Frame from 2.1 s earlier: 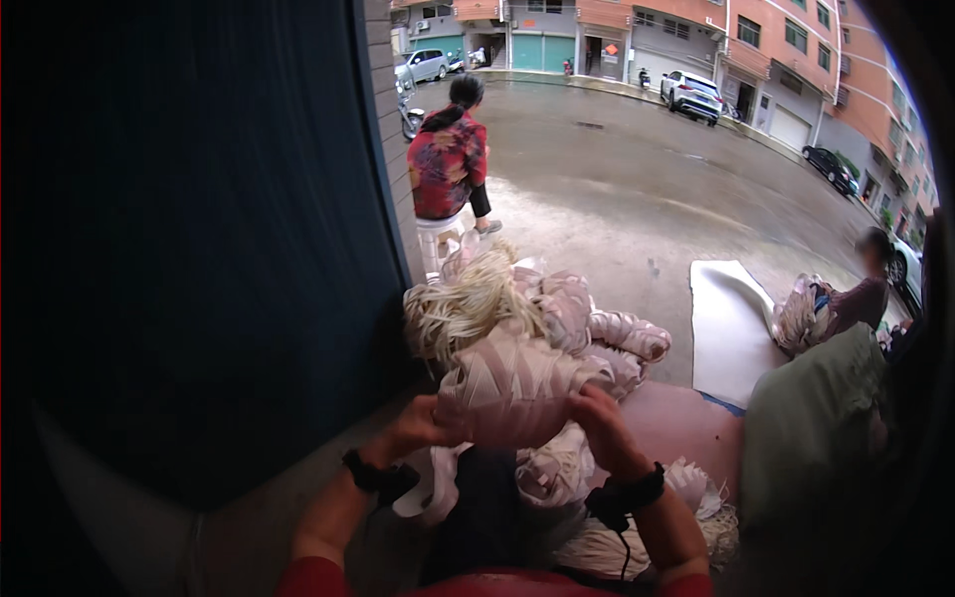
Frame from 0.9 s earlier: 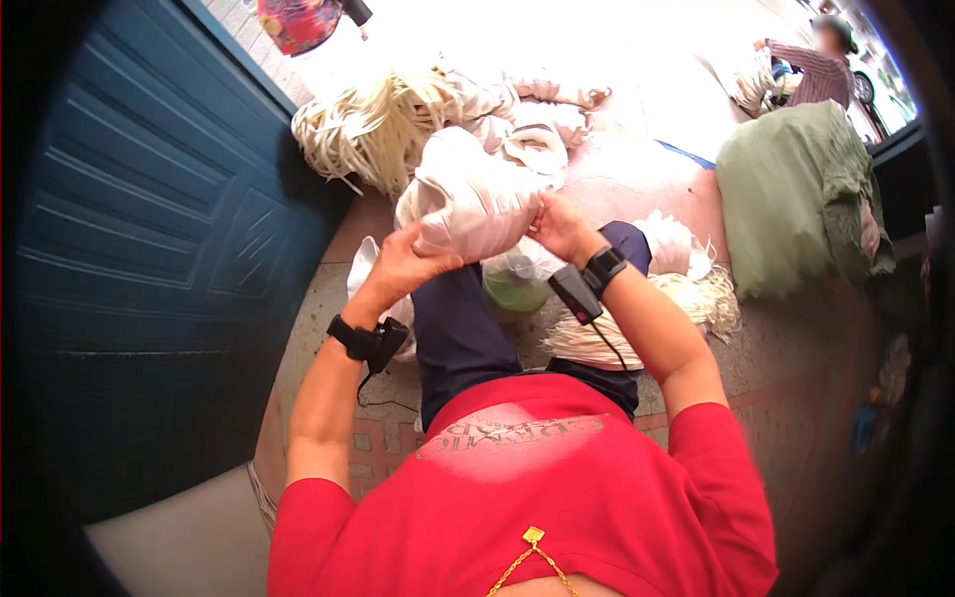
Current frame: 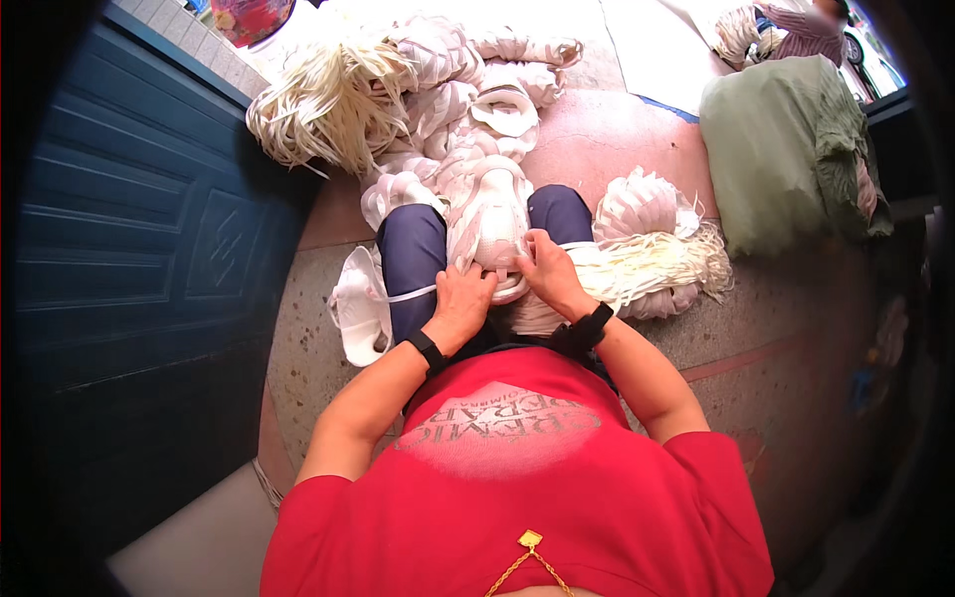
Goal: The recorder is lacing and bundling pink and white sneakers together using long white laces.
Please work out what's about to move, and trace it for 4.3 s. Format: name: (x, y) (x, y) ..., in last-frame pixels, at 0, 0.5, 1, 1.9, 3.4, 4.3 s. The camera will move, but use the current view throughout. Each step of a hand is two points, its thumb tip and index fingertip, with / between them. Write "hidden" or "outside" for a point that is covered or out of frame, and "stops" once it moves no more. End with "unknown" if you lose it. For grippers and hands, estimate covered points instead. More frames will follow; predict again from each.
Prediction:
left hand: (488, 304)/(489, 280) (495, 311)/(493, 284) (493, 268)/(487, 265) (505, 268)/(505, 258) (474, 260)/(469, 259) (474, 263)/(470, 253)
right hand: (517, 256)/(529, 235) (527, 257)/(531, 232) (523, 257)/(517, 252) (525, 259)/(531, 238) (517, 269)/(522, 246) (548, 232)/(550, 234)

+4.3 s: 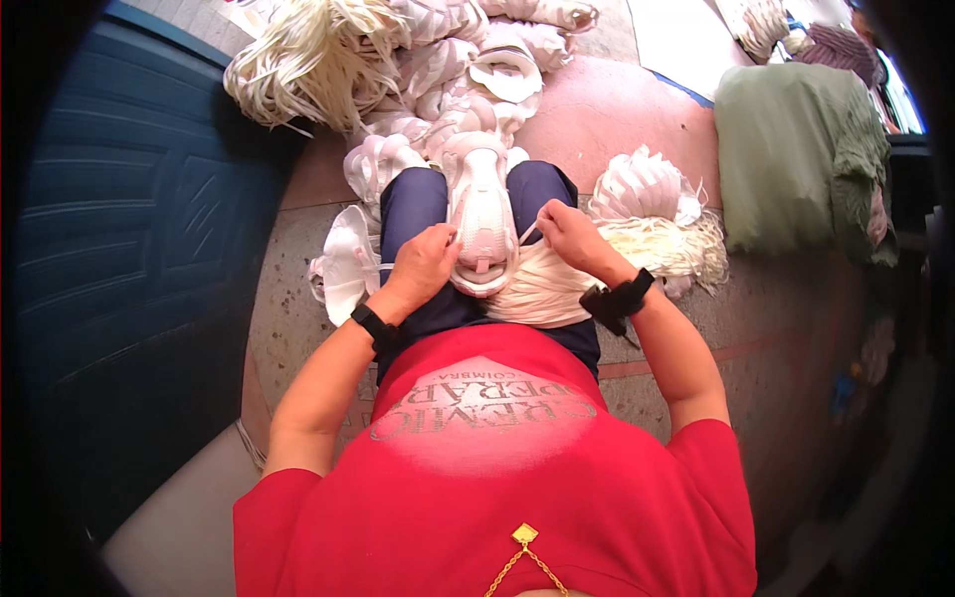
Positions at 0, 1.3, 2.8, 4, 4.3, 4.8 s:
long white shoelace: (528, 233) (549, 257) (483, 187) (479, 185) (484, 187) (502, 189)
left hand: (457, 246)/(453, 234) (524, 294)/(516, 298) (478, 193)/(469, 187) (81, 276)/(80, 267) (184, 162)/(186, 157) (497, 196)/(498, 196)
right hand: (540, 219)/(542, 221) (584, 164)/(564, 168) (500, 185)/(498, 183) (810, 215)/(809, 216) (818, 205)/(817, 186) (517, 204)/(517, 205)

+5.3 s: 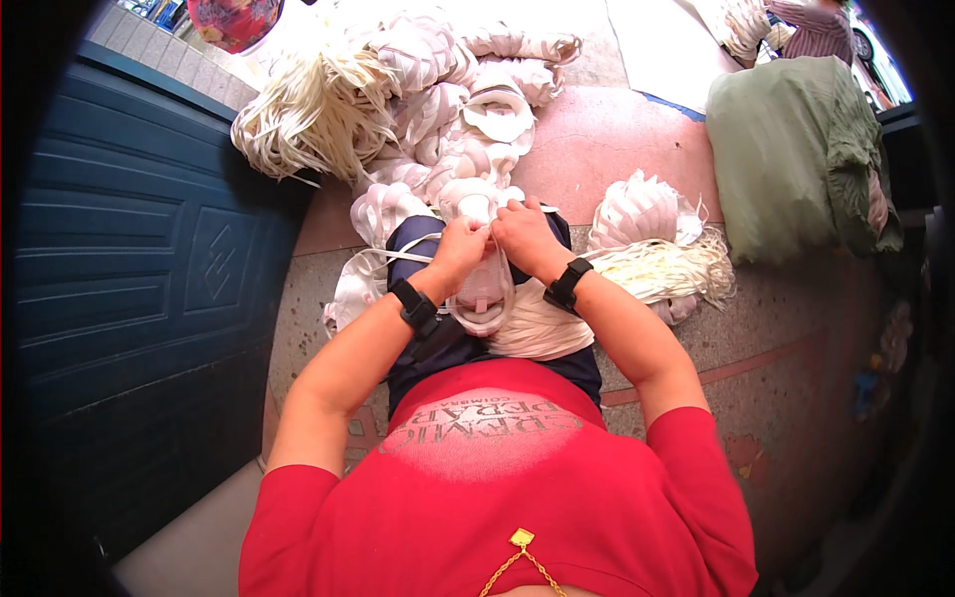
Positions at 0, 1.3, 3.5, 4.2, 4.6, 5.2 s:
long white shoelace: (489, 227) (493, 232) (449, 229) (465, 238) stops
left hand: (489, 231)/(493, 233) (489, 249)/(479, 247) (455, 243)/(464, 233) (524, 304)/(529, 299) (479, 250)/(481, 262) (442, 221)/(442, 213)
right hand: (500, 235)/(502, 234) (504, 252)/(502, 242) (470, 244)/(475, 244) (542, 238)/(531, 247) (487, 244)/(473, 245) (487, 225)/(479, 237)

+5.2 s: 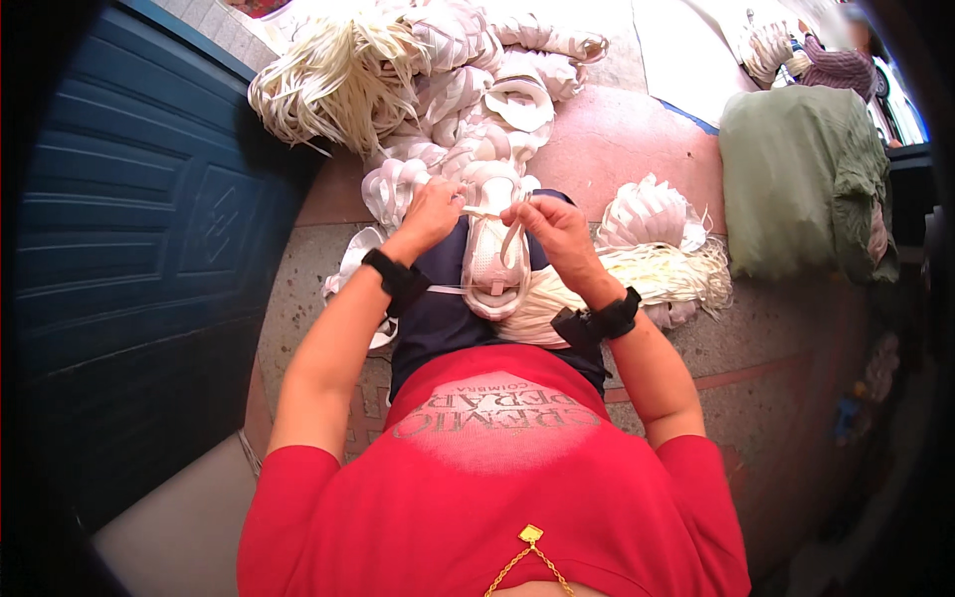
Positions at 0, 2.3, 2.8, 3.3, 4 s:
long white shoelace: (489, 213) hidden (517, 218) (509, 219) (509, 219)
left hand: (465, 199)/(464, 191) (529, 212)/(537, 200) (477, 212)/(471, 215) (484, 210)/(482, 213) (497, 211)/(488, 217)

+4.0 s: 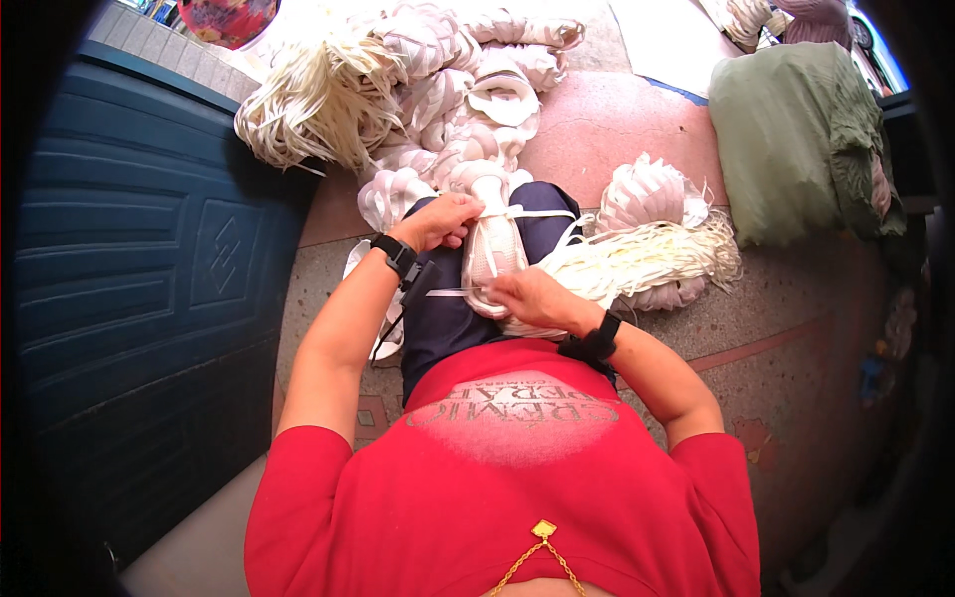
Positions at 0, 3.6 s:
long white shoelace: (498, 216) (474, 215)
left hand: (487, 209)/(479, 216) (197, 144)/(190, 162)
right hand: (495, 296)/(501, 297) (871, 100)/(863, 95)

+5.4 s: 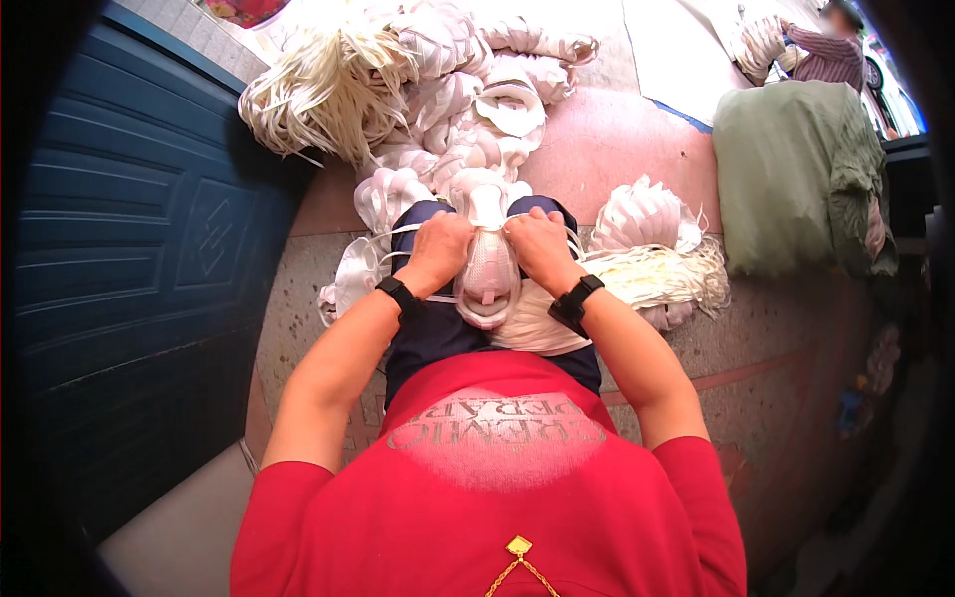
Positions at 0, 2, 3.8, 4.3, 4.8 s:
long white shoelace: (489, 227) (520, 235) (495, 234) (488, 232) (486, 231)
left hand: (470, 237)/(464, 238) (499, 215)/(501, 202) (348, 146)/(345, 155) (353, 189)/(354, 198) (452, 245)/(451, 247)

